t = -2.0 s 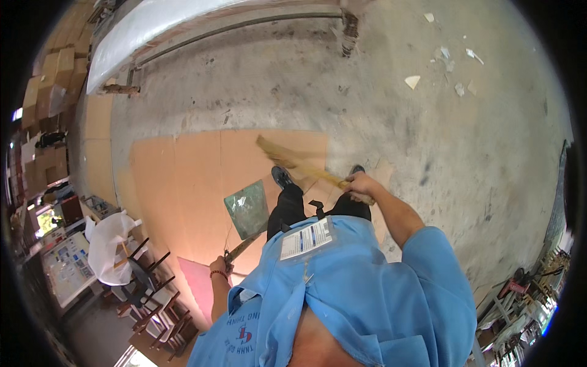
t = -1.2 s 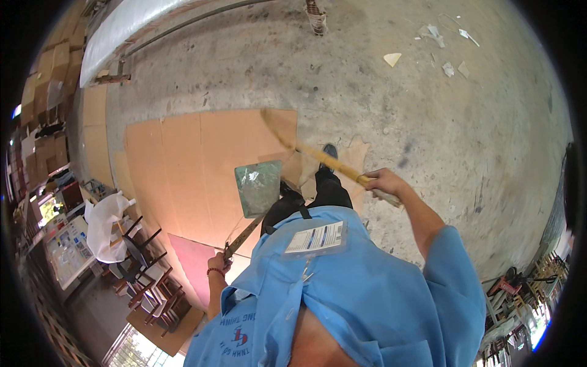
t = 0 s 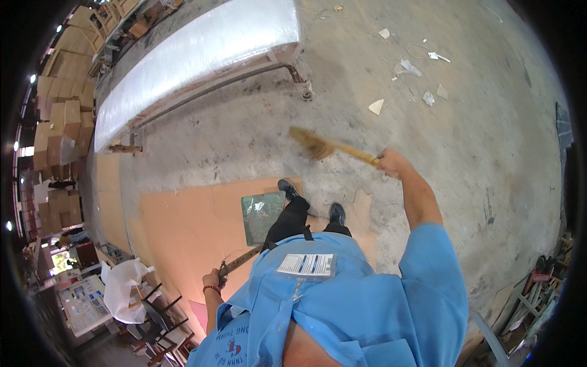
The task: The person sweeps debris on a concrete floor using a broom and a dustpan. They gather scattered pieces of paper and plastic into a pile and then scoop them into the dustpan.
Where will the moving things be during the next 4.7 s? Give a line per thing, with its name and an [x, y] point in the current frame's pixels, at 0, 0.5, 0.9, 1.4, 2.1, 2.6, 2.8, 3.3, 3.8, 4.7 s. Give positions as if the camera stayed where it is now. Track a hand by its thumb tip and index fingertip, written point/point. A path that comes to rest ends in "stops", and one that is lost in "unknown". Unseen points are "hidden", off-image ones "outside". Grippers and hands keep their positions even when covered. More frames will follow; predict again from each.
straw broom with yellow handle: [341, 148] [356, 102] [334, 81] [345, 31] [358, 13] [351, 54] [359, 59] [387, 26] [422, 143] [305, 189]
green long-handled dustpan: [262, 218] [249, 186] [238, 159] [281, 133] [298, 127] [293, 118] [303, 115] [324, 105] [341, 82] [334, 70]
left hand: [216, 269]/[222, 273] [208, 214]/[213, 222] [203, 194]/[210, 200] [225, 181]/[235, 185] [262, 155]/[264, 164] [258, 142]/[264, 150] [265, 133]/[270, 142] [301, 104]/[303, 114] [322, 64]/[325, 68] [308, 46]/[306, 49]
right hand: [379, 168]/[378, 161] [395, 140]/[395, 134] [381, 73]/[380, 75] [373, 21]/[372, 23] [385, 22]/[384, 23] [380, 70]/[375, 75] [388, 72]/[385, 73] [411, 51]/[410, 45] [404, 186]/[417, 186] [291, 168]/[291, 172]

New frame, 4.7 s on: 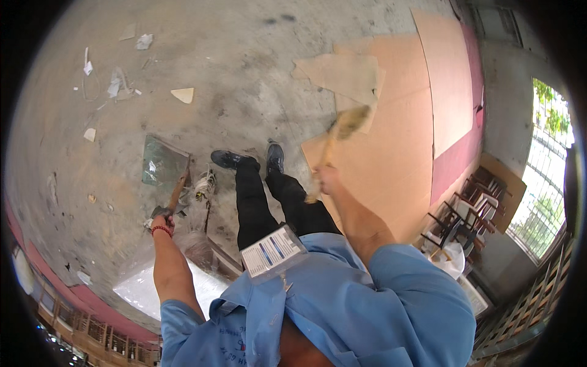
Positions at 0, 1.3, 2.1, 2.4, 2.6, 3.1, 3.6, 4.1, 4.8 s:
straw broom with yellow handle: [332, 145] [286, 128] [351, 141] [364, 118] [380, 121] [320, 126] [324, 161] [274, 60] [250, 106]
torn cardboard piece: [338, 75] [338, 75] [338, 75] [348, 61] [361, 54] [341, 56] stops
left hand: [161, 213]/[165, 212] [173, 236]/[164, 235] [170, 231]/[166, 233] [172, 232]/[170, 233] [172, 233]/[169, 233] [171, 233]/[168, 234] [171, 231]/[169, 231] [182, 237]/[180, 236] [186, 234]/[184, 233]
right hand: [315, 169]/[317, 166] [322, 187]/[317, 165] [340, 167]/[343, 165] [355, 139]/[360, 137] [367, 140]/[370, 138] [315, 167]/[323, 155] [303, 176]/[305, 173] [256, 95]/[264, 90] [259, 151]/[265, 133]

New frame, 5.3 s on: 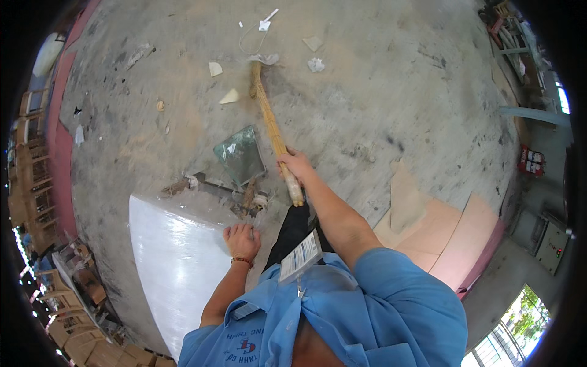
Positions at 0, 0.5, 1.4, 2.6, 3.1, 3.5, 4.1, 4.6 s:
straw broom with yellow handle: [272, 128] [405, 150] [409, 88] [400, 38] [285, 14] outside [270, 6] outside
triangular cream scrap: [229, 96] [192, 81] stops
left hand: [254, 231]/[251, 228] [261, 220]/[256, 217] [278, 203]/[271, 204] [250, 142]/[247, 146] [300, 108]/[294, 120] [327, 138]/[325, 148] [373, 152]/[369, 158] [345, 149]/[344, 152]
right hand: [278, 159]/[276, 150] [401, 188]/[406, 178] [439, 136]/[435, 120] [429, 75]/[427, 64] [295, 31]/[293, 32] [341, 7]/[333, 1] [284, 20]/[284, 22] [300, 0]/outside

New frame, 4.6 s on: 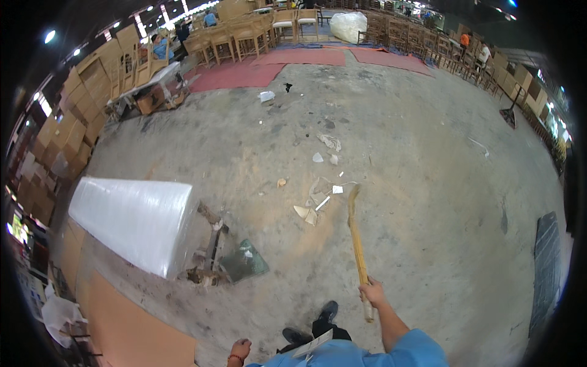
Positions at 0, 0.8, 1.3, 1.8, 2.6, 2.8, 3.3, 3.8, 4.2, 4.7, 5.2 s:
straw broom with yellow handle: [359, 250] [290, 294] [328, 235] [319, 317] [339, 276] [351, 319] [348, 221] [340, 176] [316, 235] [294, 180] [289, 194]
left hand: [247, 341]/[247, 341] outside outside outside outside outside [361, 343]/[361, 345] [345, 327]/[344, 331] [346, 331]/[346, 333] [273, 313]/[274, 316] [278, 308]/[280, 312]
right hand: [361, 288]/[366, 276] [321, 295]/[321, 294] [353, 248]/[349, 241] [350, 305]/[350, 304] [380, 268]/[369, 264] [385, 303]/[379, 302] [372, 210]/[372, 210] [364, 183]/[361, 182] [348, 223]/[340, 226] [316, 182]/[318, 183] [317, 187]/[314, 188]

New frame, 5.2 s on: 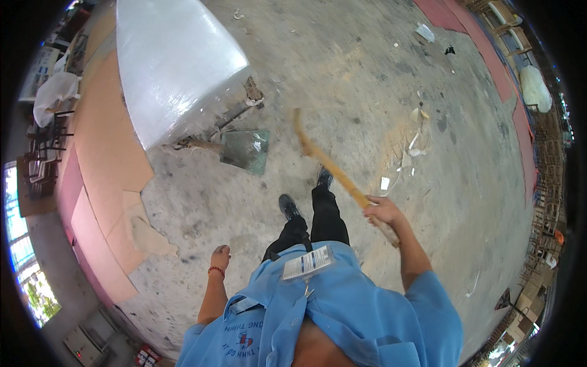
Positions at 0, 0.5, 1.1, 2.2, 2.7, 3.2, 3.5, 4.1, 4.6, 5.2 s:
straw broom with yellow handle: [339, 176] [362, 114] [280, 70] [278, 57] [295, 30] [358, 37] [266, 30] outside outside [222, 2]
left hand: [227, 247]/[227, 247] [227, 227]/[226, 229] [226, 126]/[222, 130] [207, 16]/[193, 16] [205, 17]/[192, 18] [204, 18]/[191, 19] [206, 21]/[193, 21] [209, 28]/[195, 25] [221, 22]/[219, 27] [216, 35]/[217, 44]
right hand: [366, 212]/[365, 200] [369, 145]/[369, 140] [289, 74]/[287, 79] [318, 67]/[312, 66] [320, 37]/[319, 42] [371, 45]/[376, 51] [285, 30]/[282, 36] [284, 0]/[285, 3] [333, 4]/[338, 9] outside/[238, 2]

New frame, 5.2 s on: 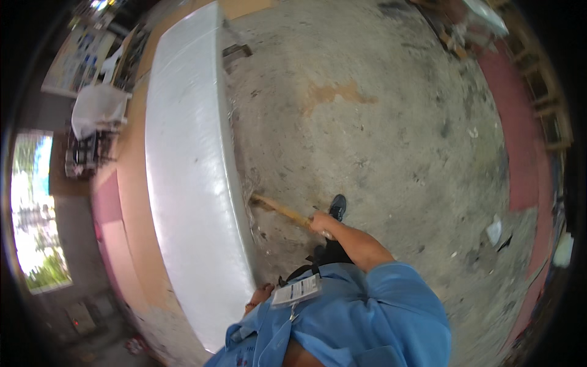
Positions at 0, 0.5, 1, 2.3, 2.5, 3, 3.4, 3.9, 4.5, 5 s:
straw broom with yellow handle: [289, 213] [409, 168] [413, 162] [479, 179] [475, 141] [461, 65] [511, 135] [514, 209] [507, 166] [498, 258]
left hand: [270, 285]/[270, 284] [267, 234]/[266, 234] [258, 170]/[259, 168] [337, 58]/[331, 61] [340, 60]/[337, 60] [467, 37]/[461, 39] [450, 56]/[442, 55] [484, 76]/[477, 75] [508, 99]/[503, 98] [498, 110]/[493, 107]
right hand: [311, 228]/[309, 221] [403, 200]/[401, 201] [418, 209]/[418, 209] [463, 177]/[461, 181] [465, 152]/[465, 156] [462, 80]/[459, 82] [506, 143]/[502, 145] [510, 200]/[506, 203] [503, 173]/[497, 178] [487, 254]/[484, 257]

